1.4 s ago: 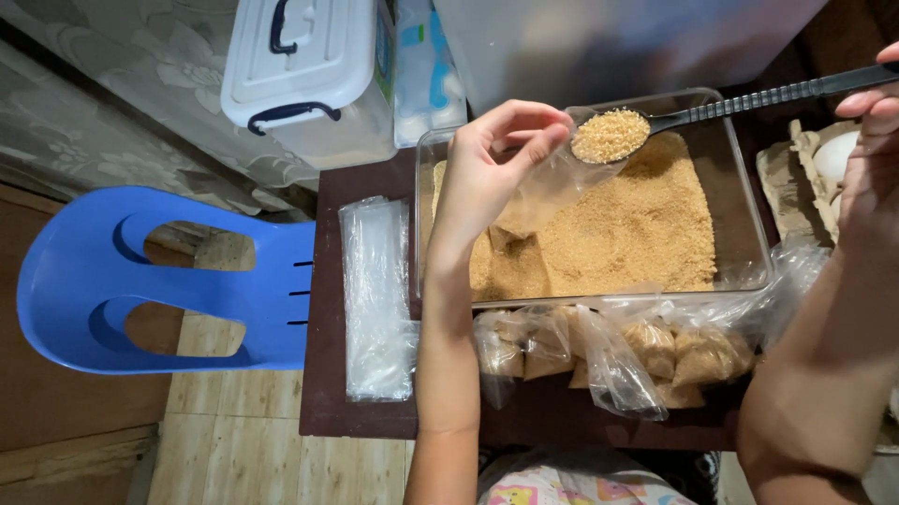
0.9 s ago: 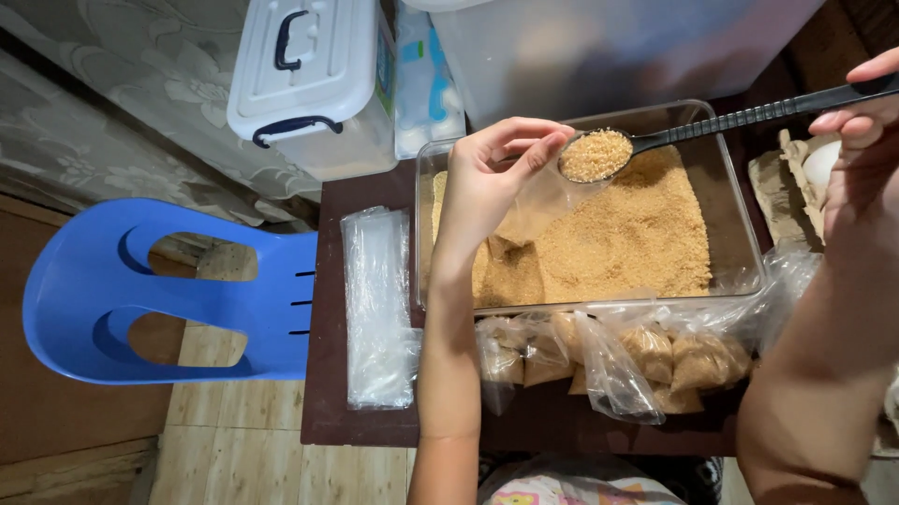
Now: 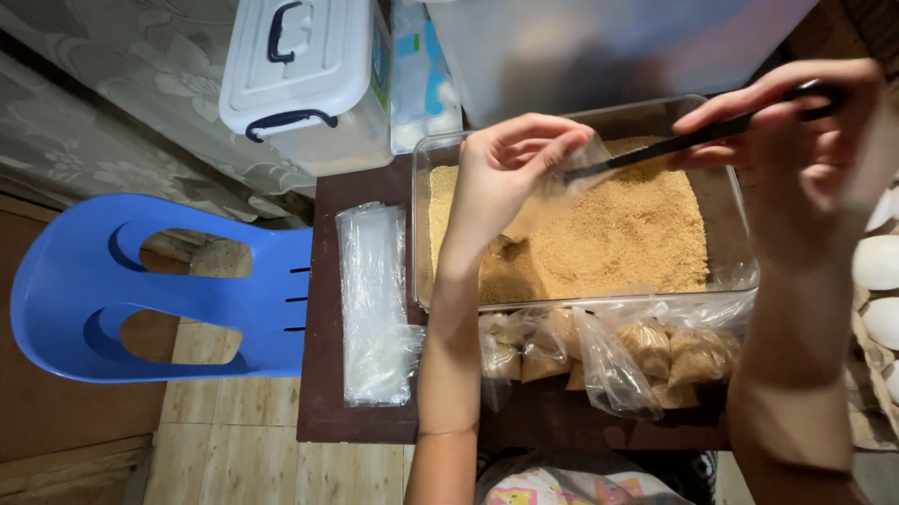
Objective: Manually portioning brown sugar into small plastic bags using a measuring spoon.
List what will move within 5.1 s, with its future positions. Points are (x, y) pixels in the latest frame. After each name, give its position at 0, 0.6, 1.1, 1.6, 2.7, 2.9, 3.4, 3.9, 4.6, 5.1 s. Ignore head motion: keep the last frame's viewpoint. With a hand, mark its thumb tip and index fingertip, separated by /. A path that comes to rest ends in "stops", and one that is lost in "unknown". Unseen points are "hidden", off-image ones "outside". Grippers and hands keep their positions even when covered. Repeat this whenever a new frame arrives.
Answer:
black long-handled measuring spoon: (688, 139) (672, 194) (677, 173) (724, 146) (654, 190) stops
small clear plastic bag with brown sugar: (551, 189) (538, 174) (543, 178) (545, 172) (647, 132) (692, 136) (592, 137) (597, 136) (609, 132) (612, 135)
left hand: (579, 146)/(586, 130) (537, 116)/(550, 104) (550, 123)/(565, 116) (540, 114)/(552, 111) (612, 159)/(582, 78) (643, 196)/(616, 106) (607, 141)/(625, 148) (608, 167)/(588, 136) (589, 128)/(581, 99) (606, 149)/(594, 104)
right hand: (777, 107)/(750, 107) (786, 241)/(758, 244) (839, 189)/(795, 192) (842, 43)/(815, 56) (688, 92)/(687, 102) (740, 80)/(742, 100) (640, 144)/(650, 73) (594, 176)/(581, 146) (611, 149)/(593, 160) (614, 156)/(613, 157)

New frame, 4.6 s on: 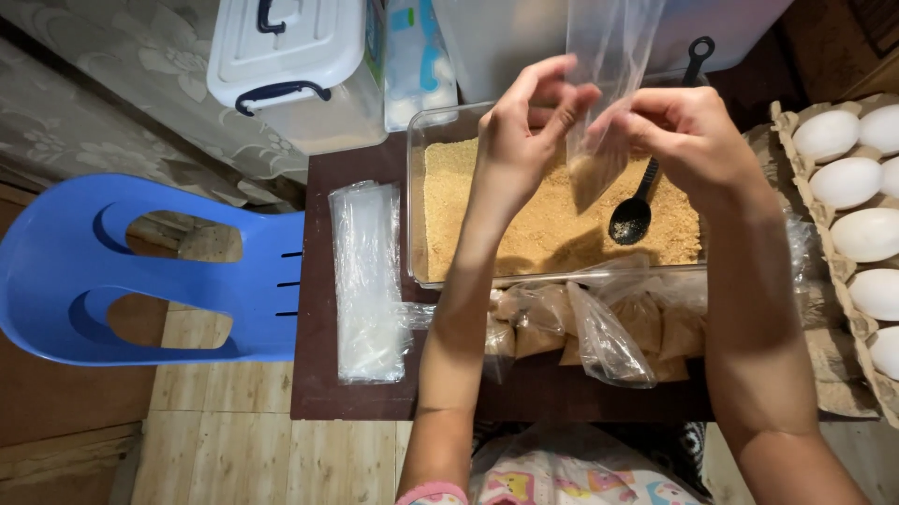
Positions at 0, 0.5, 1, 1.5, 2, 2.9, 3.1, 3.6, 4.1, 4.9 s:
small clear plastic bag with brown sugar: (607, 105) (610, 107) (629, 105) (613, 105) (596, 123) (562, 141) (549, 126) (554, 143) (546, 130) (557, 140)
left hand: (588, 98)/(580, 71) (605, 120)/(593, 76) (599, 118)/(591, 74) (587, 107)/(583, 84) (600, 133)/(607, 110) (588, 132)/(586, 125) (593, 126)/(575, 103) (588, 123)/(576, 105) (587, 104)/(566, 104) (604, 122)/(587, 103)
right hand: (609, 122)/(590, 134) (612, 129)/(611, 131) (635, 100)/(639, 120) (634, 103)/(618, 121) (619, 137)/(603, 135) (604, 150)/(593, 116) (584, 150)/(605, 129) (602, 140)/(594, 114) (570, 156)/(598, 125) (602, 139)/(597, 102)

